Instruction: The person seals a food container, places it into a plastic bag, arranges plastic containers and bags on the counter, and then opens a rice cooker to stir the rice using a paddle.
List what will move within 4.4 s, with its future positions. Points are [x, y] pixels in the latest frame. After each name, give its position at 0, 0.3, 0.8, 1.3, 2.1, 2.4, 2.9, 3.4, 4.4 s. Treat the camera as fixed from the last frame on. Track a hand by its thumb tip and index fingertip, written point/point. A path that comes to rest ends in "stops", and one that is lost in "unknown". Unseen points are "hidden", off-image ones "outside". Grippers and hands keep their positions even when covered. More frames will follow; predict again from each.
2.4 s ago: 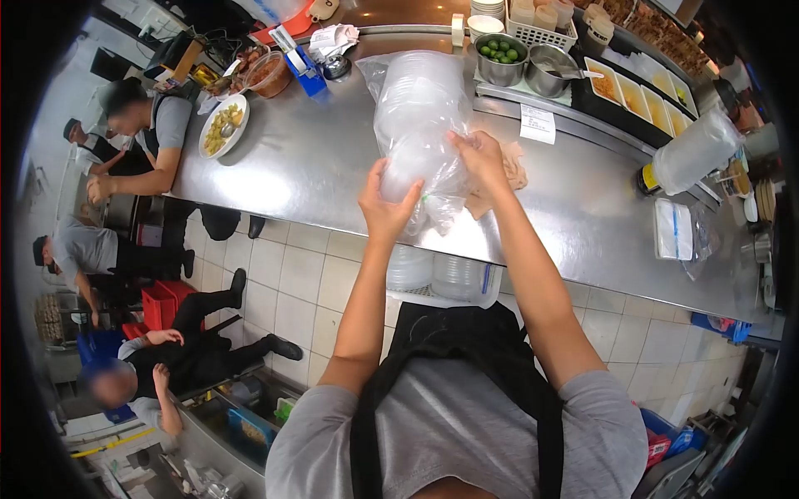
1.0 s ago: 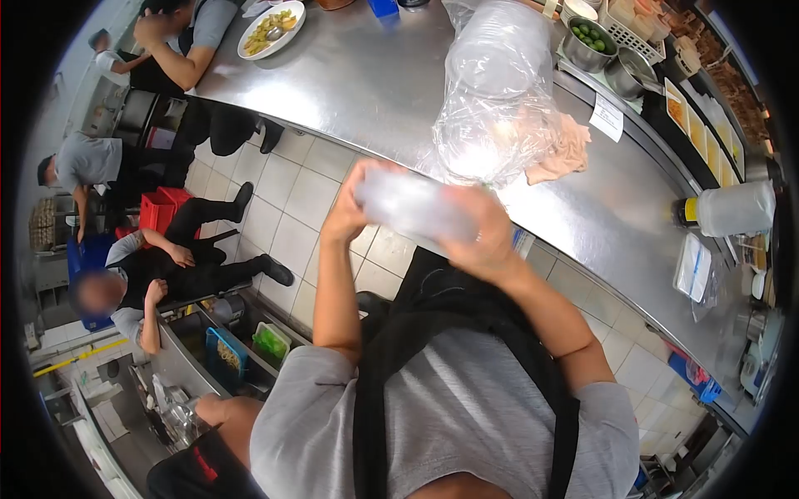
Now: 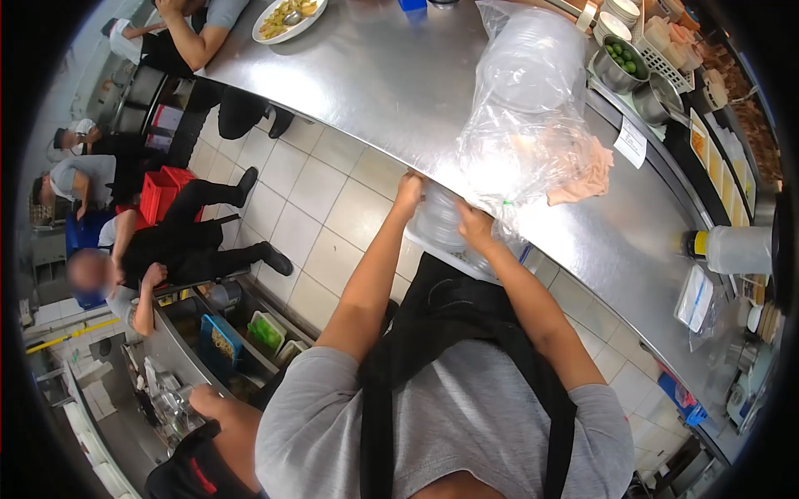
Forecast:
large clear bag of plastic lids: [524, 106] [524, 106] [524, 106] [524, 106] [524, 106] [524, 106] [524, 106] [531, 95] [531, 150]
stack of clear plastic lids: [441, 215] [445, 220] [448, 225] [454, 235] [448, 218] hidden hidden hidden hidden
left hand: [420, 168]/[426, 166] [451, 173]/[443, 155] [454, 178]/[453, 161] [465, 204]/[460, 180] [455, 262]/[457, 231] [439, 245]/[456, 224] [461, 199]/[463, 180] [521, 214]/[507, 216] [677, 122]/[703, 96]
right hand: [464, 217]/[450, 195] [466, 221]/[473, 202] [468, 206]/[476, 183] [480, 235]/[487, 212] [517, 264]/[533, 248] [526, 271]/[514, 278] [530, 229]/[528, 236] [539, 304]/[533, 303] [581, 139]/[629, 92]

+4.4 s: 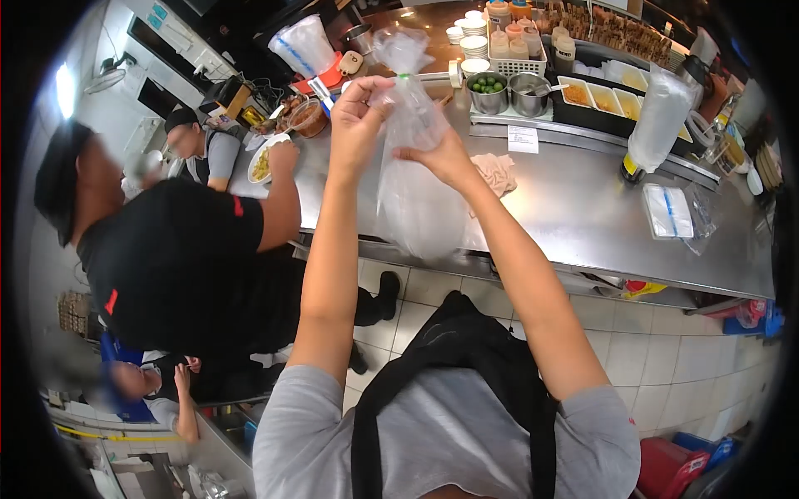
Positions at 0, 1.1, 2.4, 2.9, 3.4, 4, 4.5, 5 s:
large clear bag of plastic lids: [419, 181] [491, 217] [539, 139] [522, 220] [518, 230] [516, 230] [516, 222] [547, 274]
left hand: [391, 104]/[390, 83] [474, 204]/[482, 174] [467, 118]/[475, 111] [518, 218]/[524, 215] [512, 219]/[512, 214] [502, 204]/[486, 196] [492, 209]/[495, 186] [548, 254]/[550, 237]
right hand: [396, 148]/[422, 107] [408, 148]/[422, 106] [485, 227]/[476, 218] [556, 179]/[564, 173] [510, 212]/[524, 185] [513, 218]/[518, 185] [527, 210]/[557, 192] [590, 326]/[593, 298]

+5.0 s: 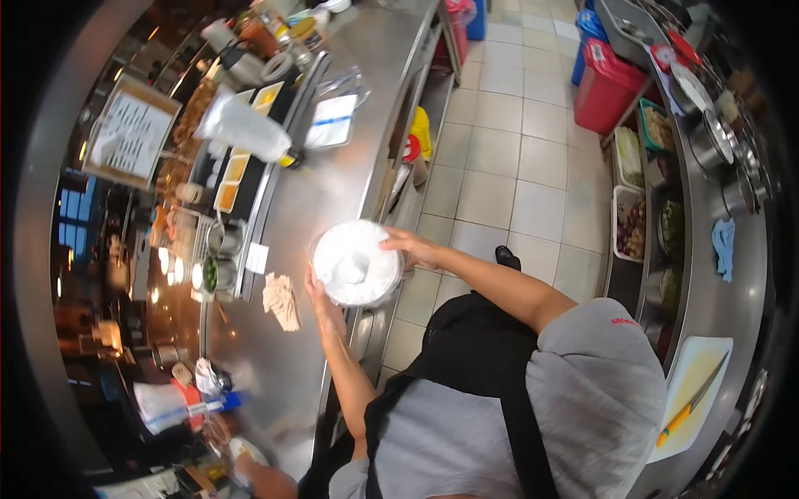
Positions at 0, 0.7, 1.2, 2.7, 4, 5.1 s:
large clear bag of plastic lids: [357, 263] [480, 135] [441, 93] hidden hidden hidden
peach cloth: [281, 301] [281, 301] [281, 301] [280, 305] [330, 220] [330, 220]
thin clear bag with blue stripe: hidden hidden hidden hidden [312, 113] [283, 99]
left hand: [316, 279]/[315, 266] [450, 126]/[456, 130] [425, 96]/[416, 101] [296, 260]/[279, 271] [308, 124]/[300, 120] [248, 107]/[241, 111]
right hand: [383, 239]/[373, 226] [495, 122]/[482, 132] [453, 89]/[453, 99] [358, 96]/[358, 98] [321, 104]/[315, 101] [254, 77]/[268, 83]

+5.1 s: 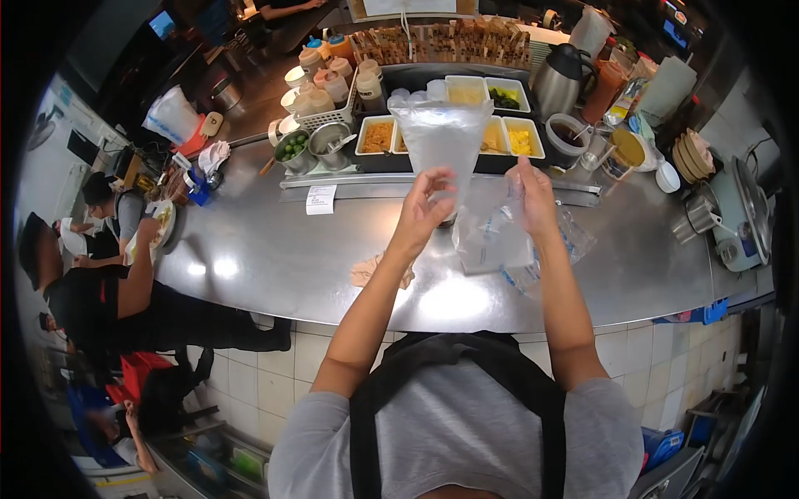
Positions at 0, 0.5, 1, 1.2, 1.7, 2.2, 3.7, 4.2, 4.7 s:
thin clear bag with blue stripe: [492, 225] [460, 244] [438, 163] [456, 240] [445, 258] [425, 272] [449, 137] [442, 170] [432, 161]
left hand: [455, 193]/[449, 178] [446, 208]/[449, 208] [406, 121]/[414, 120] [416, 184]/[425, 190] [418, 218]/[408, 213] [438, 232]/[432, 230] [412, 149]/[416, 151] [415, 202]/[411, 200] [483, 243]/[475, 230]
right hand: [523, 158]/[517, 185] [498, 161]/[498, 190] [467, 112]/[462, 118] [459, 174]/[453, 181] [468, 202]/[470, 200] [465, 221]/[459, 221] [465, 144]/[460, 147] [459, 191]/[455, 195] [504, 242]/[507, 239]

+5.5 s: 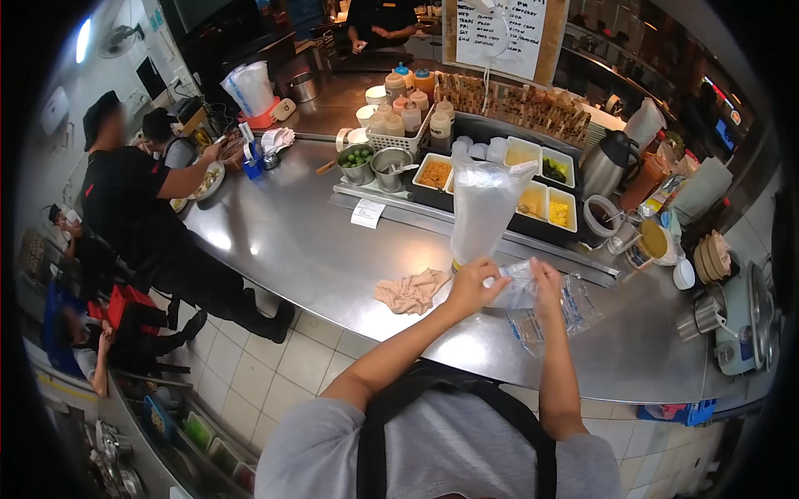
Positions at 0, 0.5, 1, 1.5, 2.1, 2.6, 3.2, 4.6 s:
thin clear bag with blue stripe: [512, 287] [512, 303] [482, 207] [467, 297] [481, 314] [485, 306] [495, 233] hidden
left hand: [505, 274]/[498, 276] [477, 242]/[480, 248] [450, 188]/[454, 193] [440, 251]/[449, 253] [478, 285]/[474, 279] [481, 285]/[470, 299] [451, 174]/[457, 177] [587, 433]/[588, 432]
right hand: [533, 265]/[529, 272] [541, 228]/[539, 239] [506, 195]/[506, 199] [498, 227]/[485, 239] [498, 268]/[497, 268] [491, 262]/[495, 278] [509, 176]/[506, 181] [566, 465]/[565, 463]

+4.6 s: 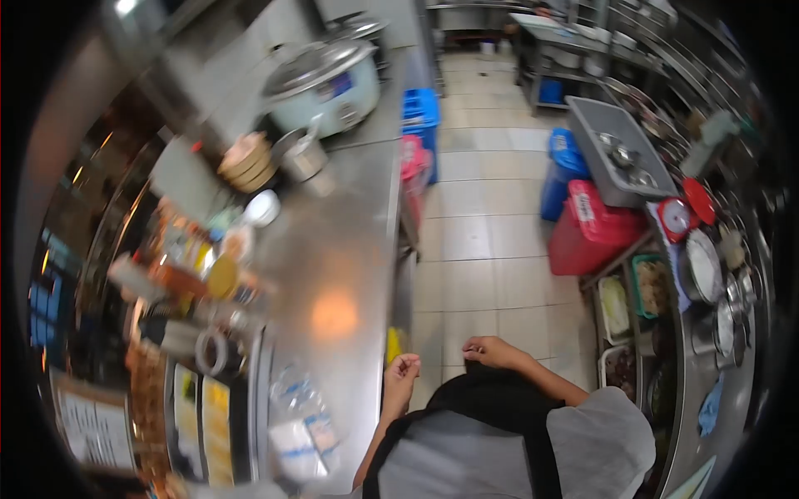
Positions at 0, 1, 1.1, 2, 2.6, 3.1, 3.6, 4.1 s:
left hand: [418, 361]/[417, 358] [441, 153]/[436, 152] [437, 149]/[433, 151] [448, 116]/[448, 124] [448, 105]/[448, 115] [448, 117]/[450, 125] [446, 112]/[451, 121] [443, 102]/[445, 116]
right hand: [467, 354]/[467, 350] [509, 160]/[515, 163] [496, 155]/[502, 158] [446, 94]/[445, 97] [512, 123]/[513, 125] [459, 107]/[460, 111] [502, 127]/[504, 130] [427, 41]/[426, 43]

